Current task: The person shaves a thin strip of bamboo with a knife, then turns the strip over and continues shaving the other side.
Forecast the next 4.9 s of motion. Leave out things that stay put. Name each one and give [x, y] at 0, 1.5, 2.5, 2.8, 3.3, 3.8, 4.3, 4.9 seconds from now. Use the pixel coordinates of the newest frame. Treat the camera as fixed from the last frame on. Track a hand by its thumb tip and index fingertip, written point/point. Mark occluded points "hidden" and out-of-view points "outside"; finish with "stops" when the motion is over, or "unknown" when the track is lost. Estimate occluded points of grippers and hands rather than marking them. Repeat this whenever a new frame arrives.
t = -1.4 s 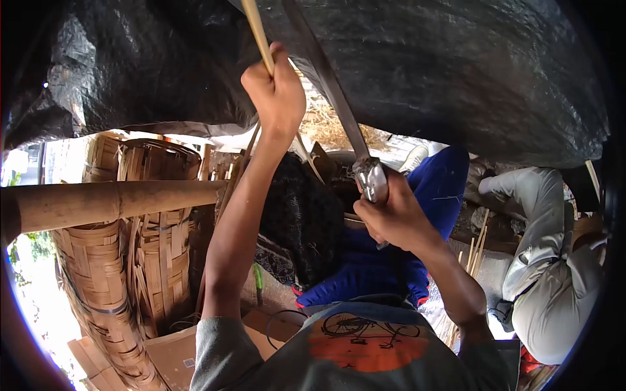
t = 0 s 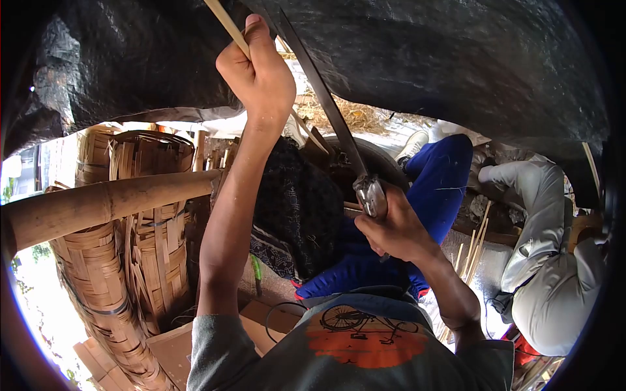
thin bamboo strip: [247, 53] [284, 76] [302, 116] [305, 115] [274, 57] [275, 60] [269, 110] [266, 107]
long knife with metal handle: [340, 129] [374, 105] [351, 142] [327, 143] [348, 123] [321, 144] [304, 147] [333, 139]
left hand: [252, 17]/[259, 67] [294, 59]/[298, 93] [276, 42]/[268, 84] [281, 39]/[275, 80] [290, 35]/[284, 77] [293, 44]/[293, 78] [241, 15]/[246, 60] [229, 21]/[234, 67]
right hand: [361, 221]/[360, 207] [370, 194]/[379, 180] [356, 212]/[361, 201] [341, 219]/[340, 201] [352, 199]/[359, 189] [331, 214]/[331, 203] [329, 224]/[327, 212] [342, 219]/[349, 205]

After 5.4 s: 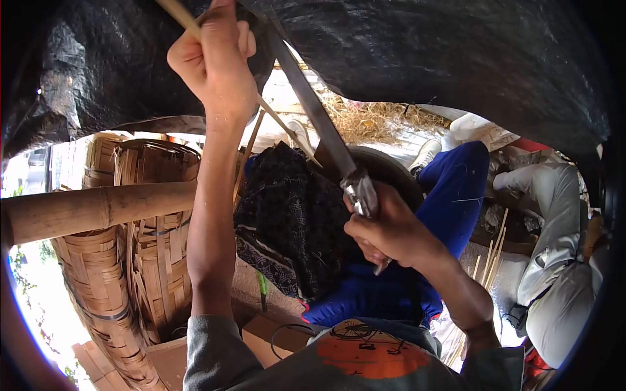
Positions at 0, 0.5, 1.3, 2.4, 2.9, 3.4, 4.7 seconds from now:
thin bamboo strip: [261, 102] [269, 101] [265, 100] [258, 100] [243, 98] [272, 120] [286, 110]
long knife with metal handle: [330, 137] [337, 115] [389, 110] [322, 142] [386, 110] [332, 149] [355, 119]
left hand: [220, 10]/[233, 49] outside/[238, 48] [236, 7]/[232, 69] [222, 8]/[233, 57] [191, 6]/[204, 59] [221, 31]/[238, 82] [245, 18]/[249, 56]
right hand: [350, 230]/[356, 213] [355, 218]/[349, 183] [384, 208]/[394, 194] [343, 231]/[341, 207] [380, 205]/[390, 188] [355, 240]/[356, 219] [360, 209]/[363, 186]

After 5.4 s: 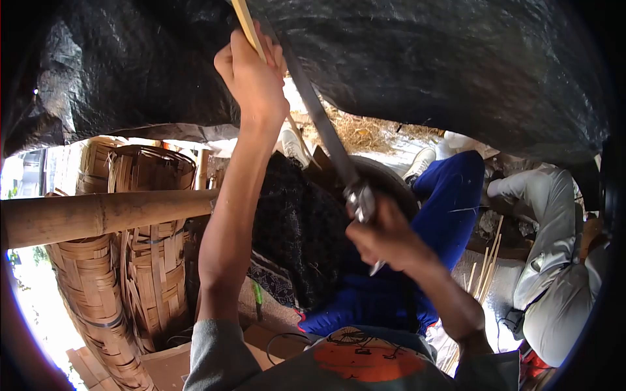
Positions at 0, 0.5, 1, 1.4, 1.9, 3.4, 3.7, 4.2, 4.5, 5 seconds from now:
thin bamboo strip: [263, 59] [248, 60] [256, 61] [262, 75] [269, 94] [250, 63] [255, 91] [244, 103] [233, 119] [263, 129]
long knife with metal handle: [334, 147] [355, 132] [329, 142] [334, 150] [353, 136] [322, 168] [357, 118] [341, 130] [350, 133] [334, 145]
left hand: [252, 23]/[256, 65] [235, 25]/[236, 65] [245, 27]/[247, 66] unknown
right hand: [352, 232]/[357, 219] [361, 217]/[358, 198] [346, 227]/[342, 208] [347, 226]/[348, 206] [361, 219]/[360, 204] [336, 233]/[337, 220] [359, 208]/[357, 194] [352, 212]/[351, 195] [364, 221]/[359, 204] [344, 226]/[347, 191]

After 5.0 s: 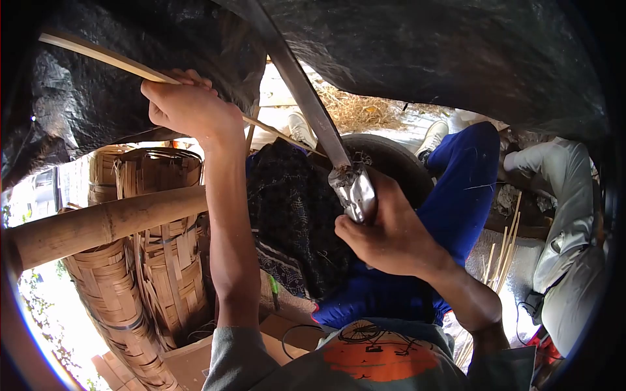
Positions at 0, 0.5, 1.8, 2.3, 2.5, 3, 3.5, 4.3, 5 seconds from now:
thin bamboo strip: [245, 118] [242, 112] [226, 104] [239, 90] [235, 87] [222, 88] [210, 97] [216, 96] [219, 89]
long knife with metal handle: [322, 125] [320, 113] [362, 124] [329, 127] [318, 123] [308, 113] [288, 109] [328, 135] [333, 130]
left hand: [151, 80]/[181, 82] [155, 73]/[181, 77] [141, 78]/[165, 86] [158, 55]/[178, 61] [152, 56]/[171, 65] [147, 66]/[167, 64] [134, 76]/[152, 72] [144, 70]/[160, 76] [145, 59]/[162, 63]
right hand: [340, 214]/[342, 176] [337, 208]/[335, 181] [375, 190]/[372, 180] [361, 199]/[360, 173] [341, 190]/[337, 173] [338, 171]/[335, 154] [338, 163]/[335, 156] [359, 171]/[360, 165] [366, 164]/[368, 160]

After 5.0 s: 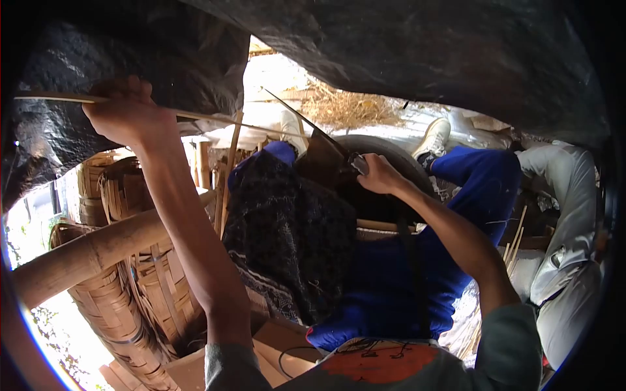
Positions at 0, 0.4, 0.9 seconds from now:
thin bamboo strip: [182, 113] [161, 130] [147, 161]
long knife with metal handle: [325, 136] [321, 133] [331, 149]
left hand: [93, 92]/[110, 95] [53, 156]/[108, 135] [78, 108]/[105, 165]
right hand: [362, 175]/[364, 169] [356, 197]/[362, 194] [369, 224]/[378, 218]

